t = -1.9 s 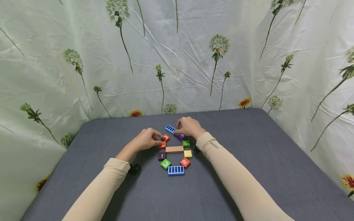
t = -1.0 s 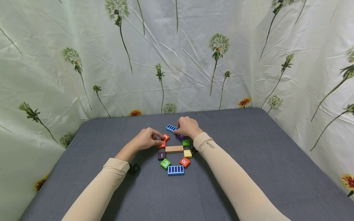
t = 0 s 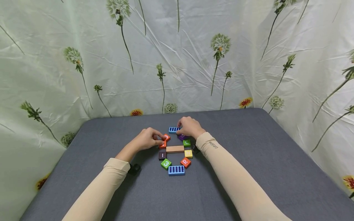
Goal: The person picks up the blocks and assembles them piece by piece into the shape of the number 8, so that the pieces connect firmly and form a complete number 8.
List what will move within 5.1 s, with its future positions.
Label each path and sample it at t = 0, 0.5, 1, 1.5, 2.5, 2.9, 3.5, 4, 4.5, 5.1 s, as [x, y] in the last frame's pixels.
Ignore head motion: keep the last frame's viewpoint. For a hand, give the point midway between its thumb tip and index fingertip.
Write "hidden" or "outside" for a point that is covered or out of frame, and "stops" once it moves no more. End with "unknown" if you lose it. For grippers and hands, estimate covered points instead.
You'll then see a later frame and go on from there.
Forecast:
right hand: [175, 131] [174, 132] [174, 134] [176, 133] [182, 137] [183, 137] [186, 141] [187, 143] [187, 142] [182, 138]

